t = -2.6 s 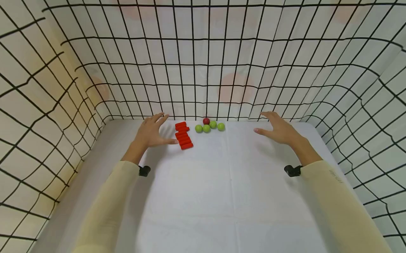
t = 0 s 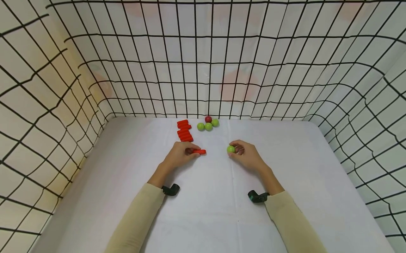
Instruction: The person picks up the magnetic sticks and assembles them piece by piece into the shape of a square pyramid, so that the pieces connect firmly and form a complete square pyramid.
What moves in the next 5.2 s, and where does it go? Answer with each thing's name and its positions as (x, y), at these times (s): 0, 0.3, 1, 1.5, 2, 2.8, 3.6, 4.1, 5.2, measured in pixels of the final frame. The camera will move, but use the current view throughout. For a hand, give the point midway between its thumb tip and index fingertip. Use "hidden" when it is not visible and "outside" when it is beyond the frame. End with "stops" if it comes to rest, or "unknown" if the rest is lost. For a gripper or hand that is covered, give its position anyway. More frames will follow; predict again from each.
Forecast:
green magnetic ball: (200, 126) (200, 126) (200, 126) (200, 126) (200, 126) (201, 127) (201, 148) (205, 152) (212, 151)
red magnetic stick: (199, 152) (209, 151) (214, 152) (215, 153) (215, 153) (215, 152) (216, 151) (216, 153) (221, 155)
left hand: (202, 152) (212, 152) (216, 152) (216, 150) (206, 132) (207, 129) (205, 148) (209, 154) (192, 140)
right hand: (232, 150) (228, 151) (224, 153) stops

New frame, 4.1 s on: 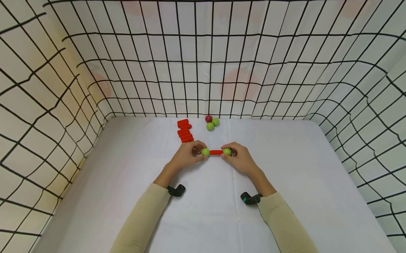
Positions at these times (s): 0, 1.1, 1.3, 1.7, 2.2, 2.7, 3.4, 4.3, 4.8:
green magnetic ball: (227, 152) (232, 157) (232, 162) (231, 171) (230, 172) stops
green magnetic ball: (206, 152) (212, 151) (218, 151) (222, 151) (225, 151) stops
red magnetic stick: (216, 153) (221, 154) (225, 157) (226, 161) stops
red magnetic stick: (188, 141) (187, 140) (187, 142) (189, 146) (194, 148) (207, 148) (213, 150) stops
left hand: (210, 153) (193, 140) (191, 142) (193, 146) (198, 148) (209, 148) (215, 150) (214, 148) (214, 130)

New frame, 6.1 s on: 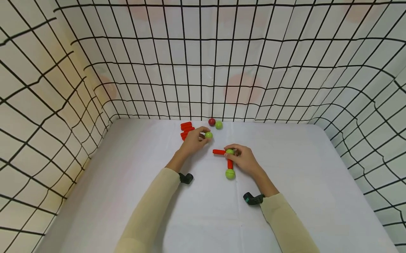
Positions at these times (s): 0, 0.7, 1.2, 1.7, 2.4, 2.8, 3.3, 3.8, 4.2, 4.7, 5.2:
green magnetic ball: (230, 174) (231, 174) (231, 174) (229, 174) (228, 177) (216, 176) (209, 174) (206, 172) stops
green magnetic ball: (230, 153) (230, 152) (230, 153) (229, 152) (233, 155) (233, 163) (233, 173) (230, 171) stops
green magnetic ball: (209, 136) (206, 149) (208, 152) (208, 151) (212, 151) (222, 150) (227, 152) stops
red magnetic stick: (230, 163) (231, 163) (231, 164) (229, 163) (230, 166) (226, 170) (221, 173) (218, 171) stops
red magnetic stick: (219, 152) (219, 151) (219, 152) (218, 152) (222, 153) (228, 157) (230, 161) stops
red magnetic stick: (189, 139) (189, 139) (189, 139) (189, 139) (190, 140) (191, 143) (193, 145) (204, 146) (212, 148) (216, 151) (216, 151)
left hand: (213, 136) (211, 150) (212, 152) (212, 152) (196, 141) (194, 144) (197, 145) (207, 147) (213, 149) (217, 151) (217, 150)

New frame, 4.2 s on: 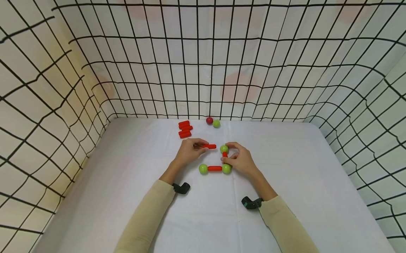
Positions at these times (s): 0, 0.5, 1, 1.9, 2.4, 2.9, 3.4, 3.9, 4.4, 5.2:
green magnetic ball: (216, 124) (216, 124) (216, 124) (216, 124) (216, 124) (214, 126) (215, 133) (204, 137) (202, 146) (204, 148)
left hand: (211, 147) (215, 149) (214, 148) (214, 134) (220, 126) (220, 128) (218, 133) (209, 138) (207, 147) (208, 149)

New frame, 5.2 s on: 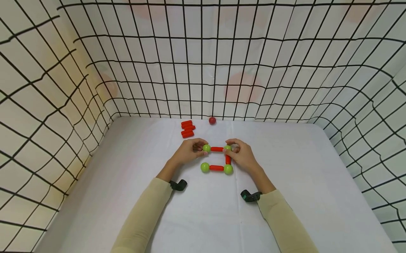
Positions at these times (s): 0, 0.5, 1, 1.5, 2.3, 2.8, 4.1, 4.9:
red magnetic stick: (188, 135) (188, 135) (188, 135) (186, 138) (202, 153) (206, 157) stops
left hand: (210, 149) (210, 149) (197, 136) (192, 137) (205, 150) (210, 154) (208, 152) (193, 133)
right hand: (227, 146) (224, 149) (225, 149) (226, 149) (226, 149) (226, 149) (230, 157) (230, 158)

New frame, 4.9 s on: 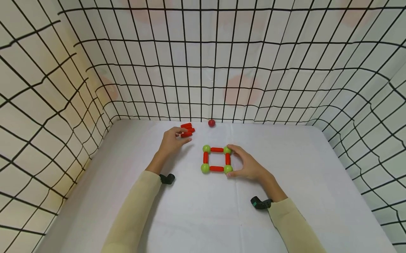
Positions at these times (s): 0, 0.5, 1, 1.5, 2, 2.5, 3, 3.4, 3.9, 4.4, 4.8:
green magnetic ball: (206, 168) (206, 168) (206, 168) (206, 168) (206, 168) (209, 170) (223, 170) (229, 166) stops
green magnetic ball: (228, 169) (228, 169) (228, 169) (228, 169) (228, 169) (231, 164) (231, 152) (230, 148) stops
green magnetic ball: (227, 150) (227, 150) (227, 150) (227, 150) (227, 150) (224, 147) (213, 144) (210, 145) stops
green magnetic ball: (207, 149) (207, 149) (207, 149) (207, 149) (207, 149) (204, 151) (203, 160) (207, 163) stops
red magnetic stick: (217, 169) (217, 169) (217, 169) (217, 169) (217, 169) (220, 166) (227, 160) (230, 156) stops
red magnetic stick: (228, 160) (228, 160) (228, 160) (228, 160) (228, 160) (227, 155) (222, 148) stops
red magnetic stick: (217, 150) (217, 150) (217, 150) (217, 150) (217, 150) (214, 148) (208, 151) stops
red magnetic stick: (206, 158) (206, 158) (206, 158) (206, 158) (206, 159) (206, 160) (213, 164) (218, 165) stops
red magnetic stick: (187, 135) (186, 135) (187, 140) (202, 154) (206, 161) (210, 163) (224, 163) (230, 161) stops
left hand: (192, 135) (191, 136) (193, 141) (205, 153) (210, 161) (204, 151) (208, 160) (211, 164) (200, 141) (195, 133) (193, 136)

